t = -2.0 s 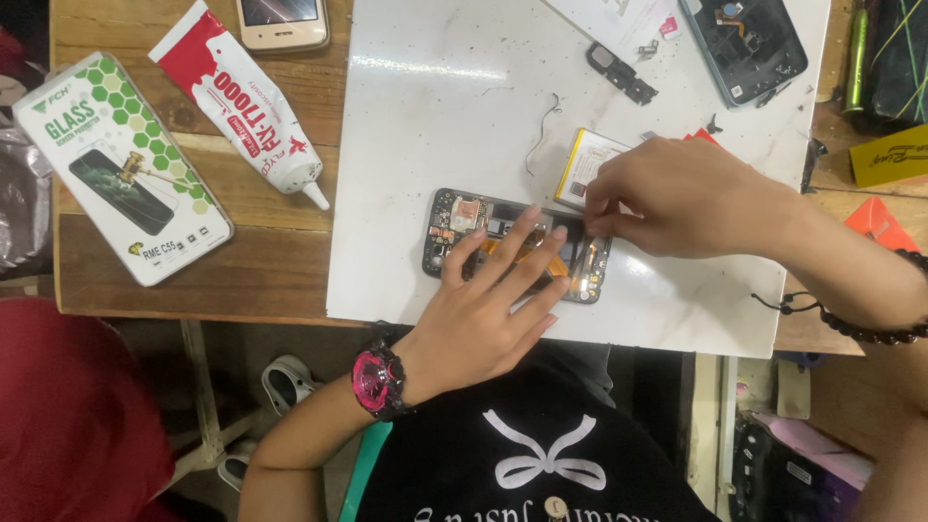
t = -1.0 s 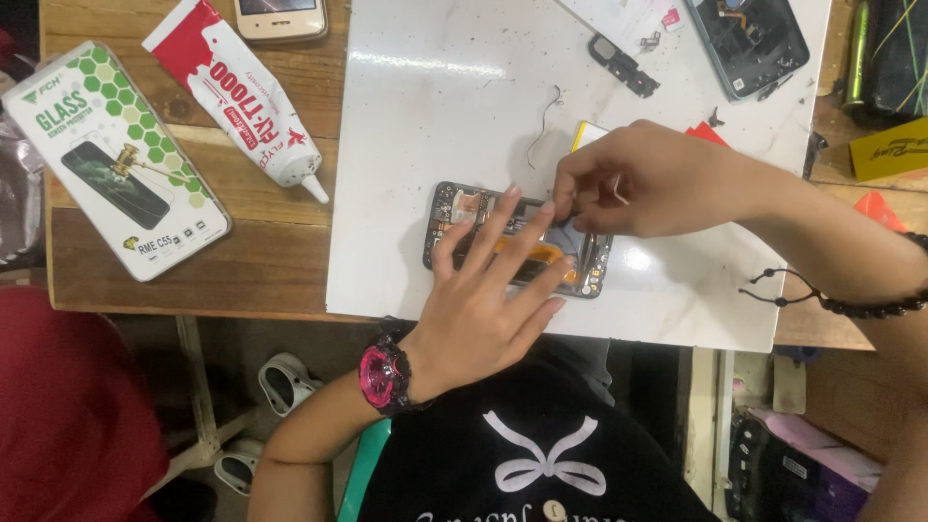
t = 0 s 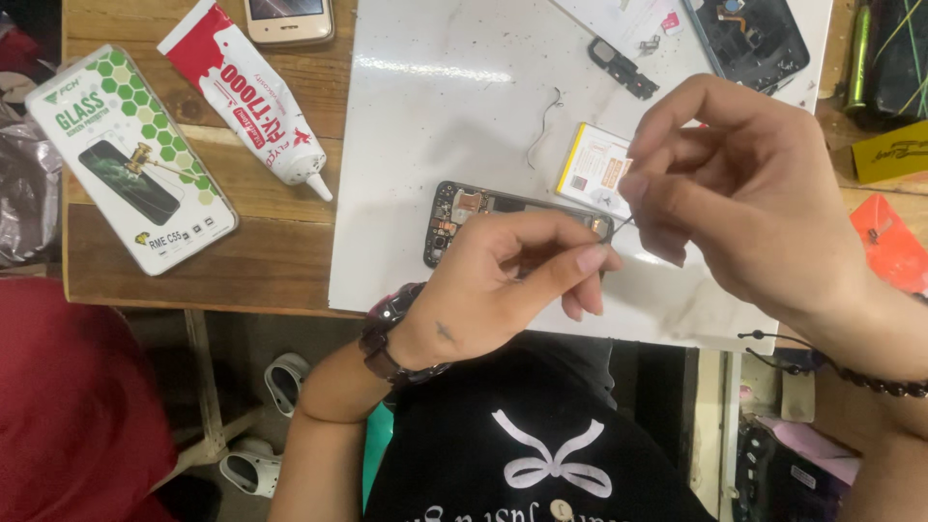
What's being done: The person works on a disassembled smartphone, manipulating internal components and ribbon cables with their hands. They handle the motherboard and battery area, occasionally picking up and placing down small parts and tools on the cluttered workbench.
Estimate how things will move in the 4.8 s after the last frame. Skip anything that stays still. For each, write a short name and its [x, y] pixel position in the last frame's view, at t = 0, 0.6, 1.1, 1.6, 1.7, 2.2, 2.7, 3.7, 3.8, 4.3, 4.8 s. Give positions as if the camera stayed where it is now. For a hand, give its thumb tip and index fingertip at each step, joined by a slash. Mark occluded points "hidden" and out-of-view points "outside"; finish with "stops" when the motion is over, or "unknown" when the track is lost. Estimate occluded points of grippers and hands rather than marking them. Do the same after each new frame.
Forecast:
thin black strip: [619, 229] [635, 239] [638, 239] [624, 242] [608, 240] [592, 245] [591, 251] stops
left hand: [593, 261]/[611, 269] [600, 272]/[616, 281] [569, 267]/[591, 261] [571, 273]/[575, 245] [579, 274]/[577, 256] [575, 293]/[573, 288] [566, 304]/[565, 302] [576, 299]/[572, 297] [576, 297]/[573, 296] [581, 294]/[578, 295] [581, 291]/[571, 296]
right hand: [641, 187]/[642, 170] [673, 249]/[670, 214] [699, 229]/[693, 226] [664, 228]/[650, 214] [645, 223]/[632, 207] [618, 227]/[593, 212] [619, 243]/[597, 228] [635, 249]/[602, 235] [635, 249]/[602, 235] [634, 244]/[605, 234] [627, 252]/[606, 235]

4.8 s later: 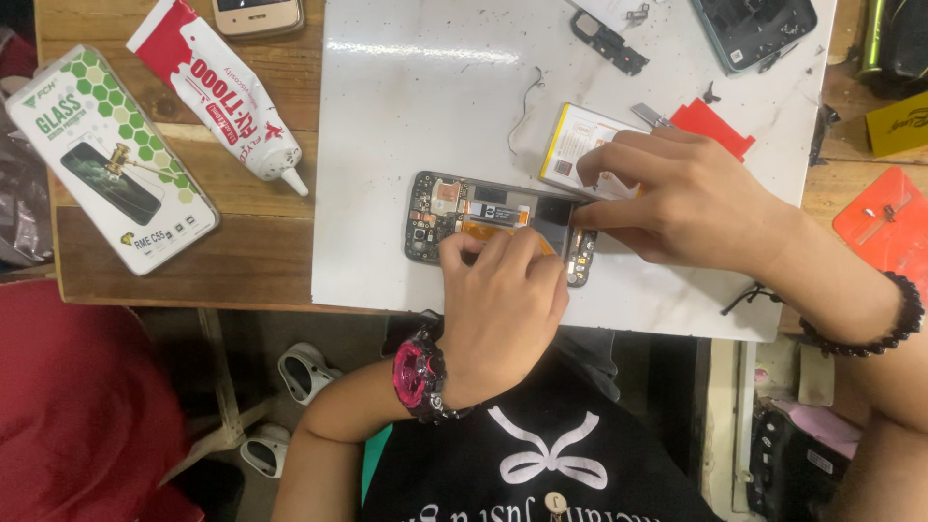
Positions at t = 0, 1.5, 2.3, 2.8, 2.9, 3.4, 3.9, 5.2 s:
left hand: [559, 279]/[549, 284] [563, 285]/[549, 287] [564, 291]/[554, 277] [566, 313]/[568, 241] [565, 310]/[568, 241] [569, 320]/[562, 249] [570, 325]/[557, 259] [559, 319]/[553, 277]
right hand: [606, 238]/[583, 221] [594, 218]/[584, 195] [593, 232]/[579, 215] [591, 236]/[569, 217] [591, 235]/[570, 217] [588, 230]/[562, 213] [594, 227]/[564, 213] [596, 228]/[571, 212]

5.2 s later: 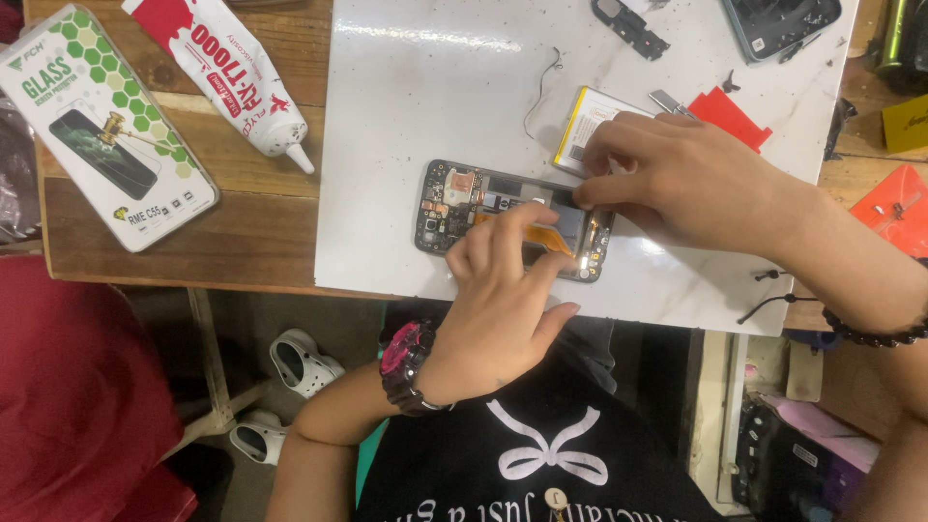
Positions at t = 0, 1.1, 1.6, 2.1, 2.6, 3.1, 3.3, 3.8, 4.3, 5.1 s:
left hand: [571, 313]/[566, 271] [548, 296]/[549, 253] [545, 299]/[546, 266] [543, 297]/[551, 260] [547, 300]/[552, 263] [550, 303]/[558, 264] [549, 304]/[556, 265] [548, 303]/[556, 265] [548, 302]/[558, 265] [545, 305]/[549, 272]
right hand: [611, 221]/[586, 205] [607, 303]/[574, 272] [605, 309]/[572, 282] [602, 310]/[568, 285] [599, 307]/[576, 278] [592, 301]/[576, 280] [604, 306]/[582, 278] [606, 308]/[579, 274] [605, 307]/[585, 266] [593, 308]/[564, 269]

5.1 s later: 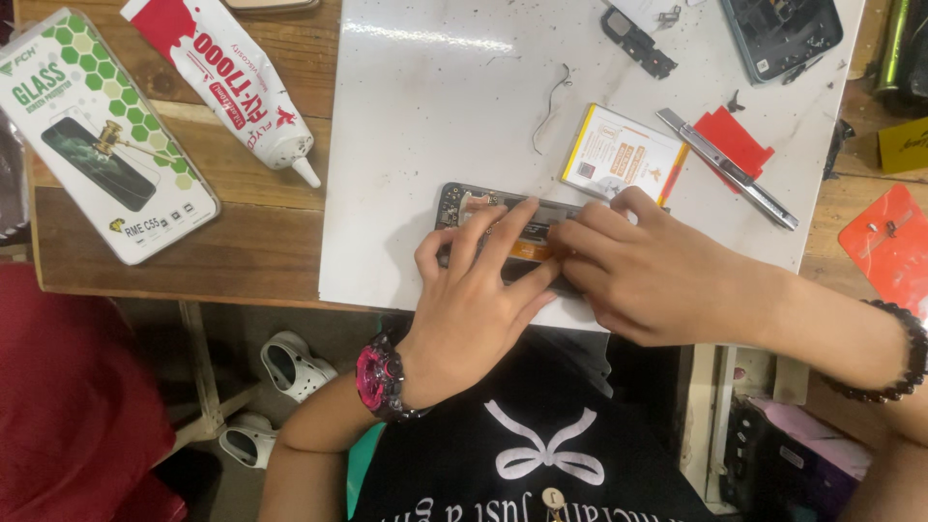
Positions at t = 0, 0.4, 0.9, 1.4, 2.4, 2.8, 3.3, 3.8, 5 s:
dark phone back cover: [779, 20] [779, 20] [779, 20] outside outside [717, 7] [692, 20] stops
left hand: [548, 304]/[553, 271] [547, 304]/[560, 268] [543, 364]/[611, 302] [554, 347]/[616, 315] [548, 322]/[605, 306] [553, 325]/[610, 305] [544, 324]/[605, 304] stops
right hand: [596, 308]/[568, 269] [653, 236]/[638, 227] [865, 111]/[868, 92] [779, 77]/[796, 2] [806, 89]/[908, 20] [722, 119]/[817, 10] outside outside outside

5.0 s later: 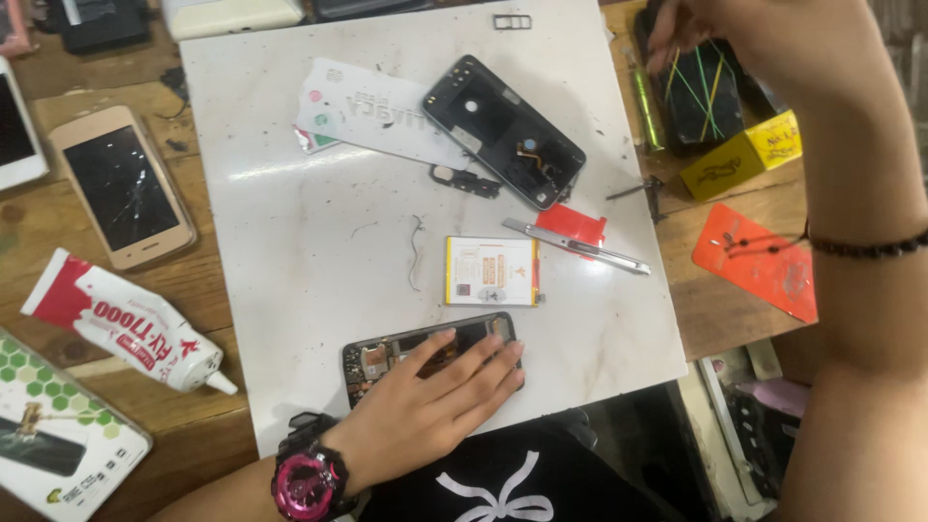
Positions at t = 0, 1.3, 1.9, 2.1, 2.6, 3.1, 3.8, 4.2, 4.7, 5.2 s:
thin black antenna cable: hidden [433, 341] [444, 290] [443, 277] [437, 264] [429, 266] [472, 310] [485, 307] stops
left hand: [477, 407]/[515, 373] [424, 371]/[418, 360] [377, 326]/[369, 329] [373, 320]/[364, 323] [365, 315]/[361, 314] [358, 308]/[359, 300] [434, 335]/[453, 317] [444, 343]/[454, 323] [450, 344]/[457, 330] [455, 351]/[460, 335]
right hand: outside/[672, 19] [462, 343]/[456, 330] [516, 263]/[516, 256] [516, 245]/[518, 237] [517, 242]/[517, 237] [520, 261]/[515, 255] [502, 316]/[492, 300] [552, 317]/[524, 308] [545, 317]/[518, 311] [538, 327]/[519, 317]

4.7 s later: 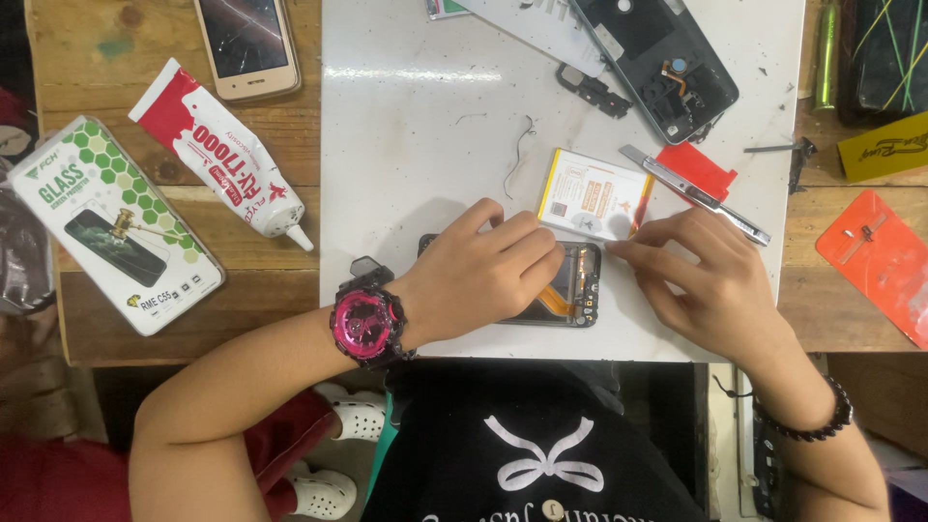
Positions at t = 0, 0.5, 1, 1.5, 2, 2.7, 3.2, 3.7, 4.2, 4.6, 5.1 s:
thin black antenna cable: [583, 238] [583, 241] [583, 285] [574, 309] [568, 310] [548, 313] hidden hidden hidden hidden hidden
left hand: [535, 263]/[547, 249] [541, 271]/[550, 255] [543, 303]/[548, 290] [536, 306]/[534, 298] [531, 314]/[534, 302] [504, 279]/[512, 257] [552, 327]/[571, 300] [547, 321]/[570, 294] stops
right hand: [642, 264]/[616, 249] [631, 272]/[618, 254] [623, 312]/[613, 289] [592, 325]/[605, 291] [592, 313]/[599, 295] [589, 323]/[596, 298] [599, 318]/[599, 305] [596, 320]/[597, 310] [589, 323]/[610, 308] [589, 337]/[611, 277] [598, 326]/[604, 274]

